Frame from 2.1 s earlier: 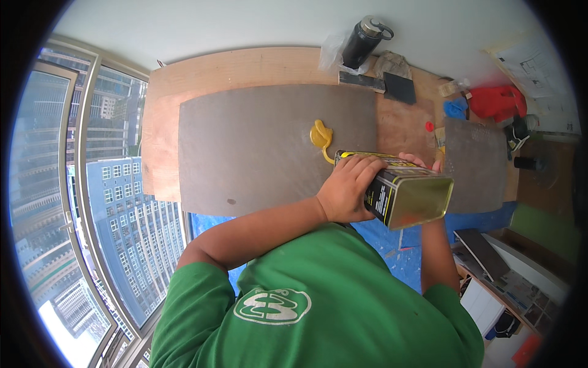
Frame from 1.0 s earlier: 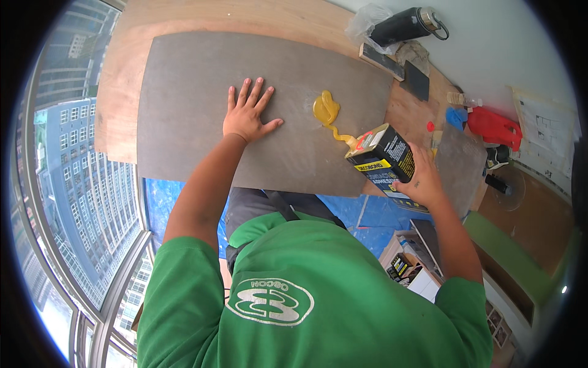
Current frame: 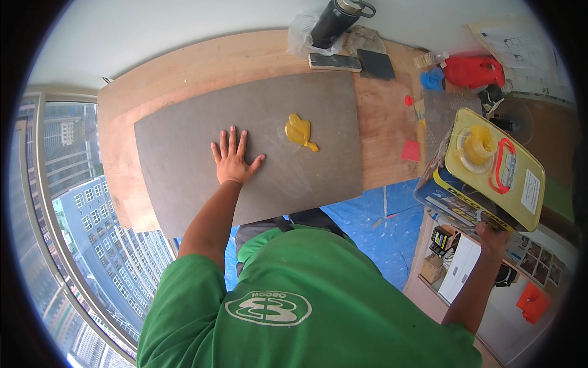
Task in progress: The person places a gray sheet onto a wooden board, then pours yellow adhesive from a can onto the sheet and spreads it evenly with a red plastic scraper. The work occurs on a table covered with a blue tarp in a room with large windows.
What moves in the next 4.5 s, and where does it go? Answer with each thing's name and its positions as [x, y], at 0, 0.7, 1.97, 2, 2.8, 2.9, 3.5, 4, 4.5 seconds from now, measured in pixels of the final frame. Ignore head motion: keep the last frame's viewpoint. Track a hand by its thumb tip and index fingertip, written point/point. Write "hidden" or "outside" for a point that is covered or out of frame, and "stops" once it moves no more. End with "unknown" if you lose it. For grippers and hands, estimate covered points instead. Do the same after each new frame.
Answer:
black and yellow adhesive can: [478, 175] [411, 118] [403, 110] stops
red plastic scraper: [411, 150] hidden [401, 160] [402, 160] [416, 179] [416, 183] [366, 192] [333, 162] [320, 143]
right hand: [475, 226]/[494, 198] [403, 142]/[427, 130] [403, 162]/[408, 145] [404, 163]/[409, 145] [418, 181]/[410, 171] [415, 184]/[408, 173] [368, 199]/[373, 189] [338, 171]/[339, 167] [328, 153]/[323, 141]

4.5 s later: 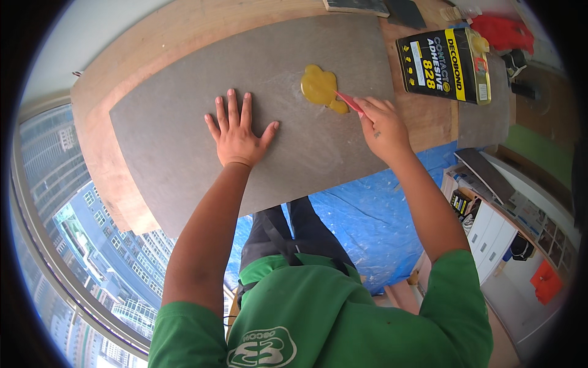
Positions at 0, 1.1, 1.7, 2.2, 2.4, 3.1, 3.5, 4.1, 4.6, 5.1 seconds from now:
red plastic scraper: [350, 102] [358, 63] [363, 51] [351, 77] [387, 51] [386, 40] [377, 37] [364, 46] [385, 29] [387, 30]
right hand: [362, 115]/[354, 100] [379, 72]/[368, 56] [377, 60]/[369, 50] [363, 85]/[362, 79] [391, 58]/[392, 61] [388, 45]/[390, 48] [377, 52]/[379, 47] [367, 56]/[370, 58] [388, 37]/[390, 40] [388, 37]/[389, 41]

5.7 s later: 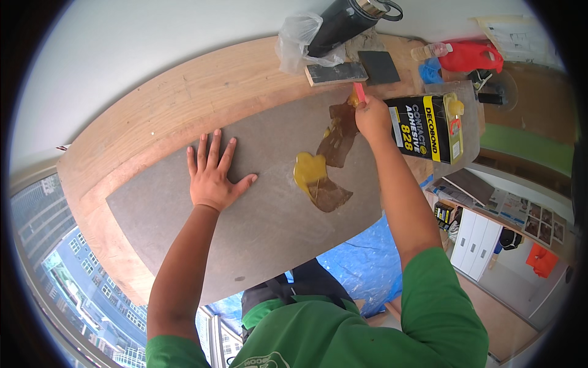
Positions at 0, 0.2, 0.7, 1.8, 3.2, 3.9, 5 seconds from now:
red plastic scraper: [359, 93] [348, 96] [307, 109] [372, 98] [357, 118] [355, 94] [367, 134]
right hand: [361, 103]/[362, 104] [352, 105]/[353, 105] [318, 118]/[319, 116] [380, 97]/[381, 93] [373, 128]/[367, 118] [371, 98]/[363, 90] [385, 134]/[374, 128]

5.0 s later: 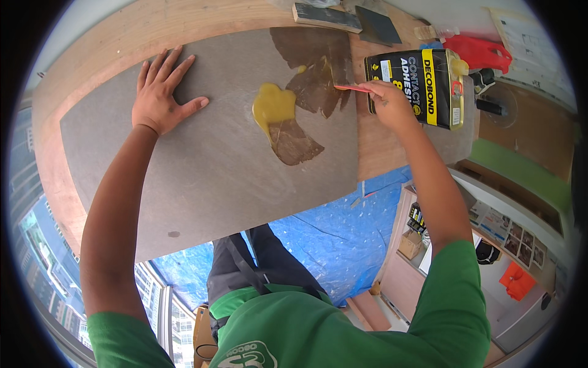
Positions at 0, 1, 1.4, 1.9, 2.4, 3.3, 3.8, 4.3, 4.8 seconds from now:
red plastic scraper: [353, 88] [351, 75] [345, 77] [345, 80] [363, 119] [335, 58] [337, 83] [355, 149] [365, 171]
right hand: [373, 92]/[361, 83] [367, 82]/[360, 72] [360, 82]/[349, 73] [363, 88]/[350, 77] [377, 129]/[367, 114] [354, 68]/[343, 56] [355, 87]/[340, 79] [377, 157]/[359, 149] [386, 179]/[365, 172]

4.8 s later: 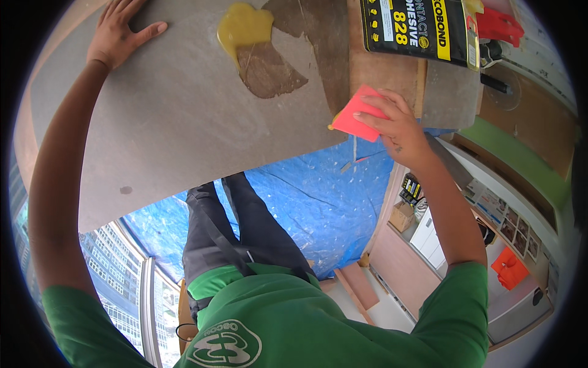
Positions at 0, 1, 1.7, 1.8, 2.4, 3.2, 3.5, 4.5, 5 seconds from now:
red plastic scraper: [359, 115] [341, 107] [342, 135] [344, 139] [367, 115] [337, 90] [354, 117] outside [333, 1]
right hand: [384, 127]/[359, 114] [364, 120]/[344, 104] [361, 146]/[343, 132] [361, 150]/[344, 136] [373, 129]/[365, 115] [363, 103]/[335, 89] [374, 132]/[352, 118] outside outside/[336, 2]

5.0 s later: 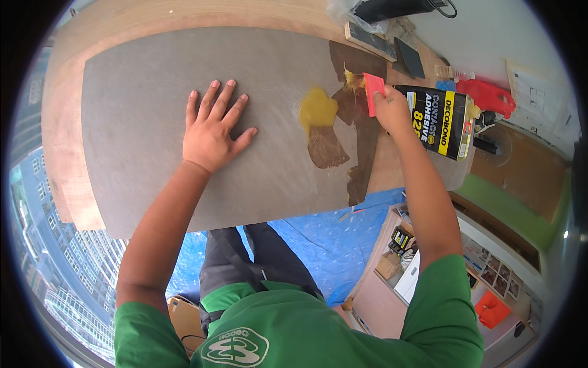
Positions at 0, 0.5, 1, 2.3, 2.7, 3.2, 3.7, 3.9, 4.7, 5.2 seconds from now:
red plastic scraper: [374, 93] [359, 71] [346, 58] [342, 68] [349, 123] [346, 188] [341, 237] [362, 211] [351, 85] [311, 90]
left hand: [250, 130]/[244, 97] [252, 131]/[245, 99] [253, 133]/[248, 101] [252, 128]/[245, 96] [251, 119]/[243, 88] [249, 114]/[242, 81] [248, 114]/[240, 81] [249, 114]/[240, 82] [255, 122]/[250, 91] [244, 113]/[241, 84]
right hand: [376, 91]/[376, 93] [360, 68]/[359, 71] [347, 52]/[345, 55] [357, 78]/[345, 65] [365, 133]/[348, 119] [361, 199]/[348, 183] [348, 243]/[344, 236] [365, 219]/[358, 213] [352, 91]/[356, 92] [317, 76]/[313, 75]

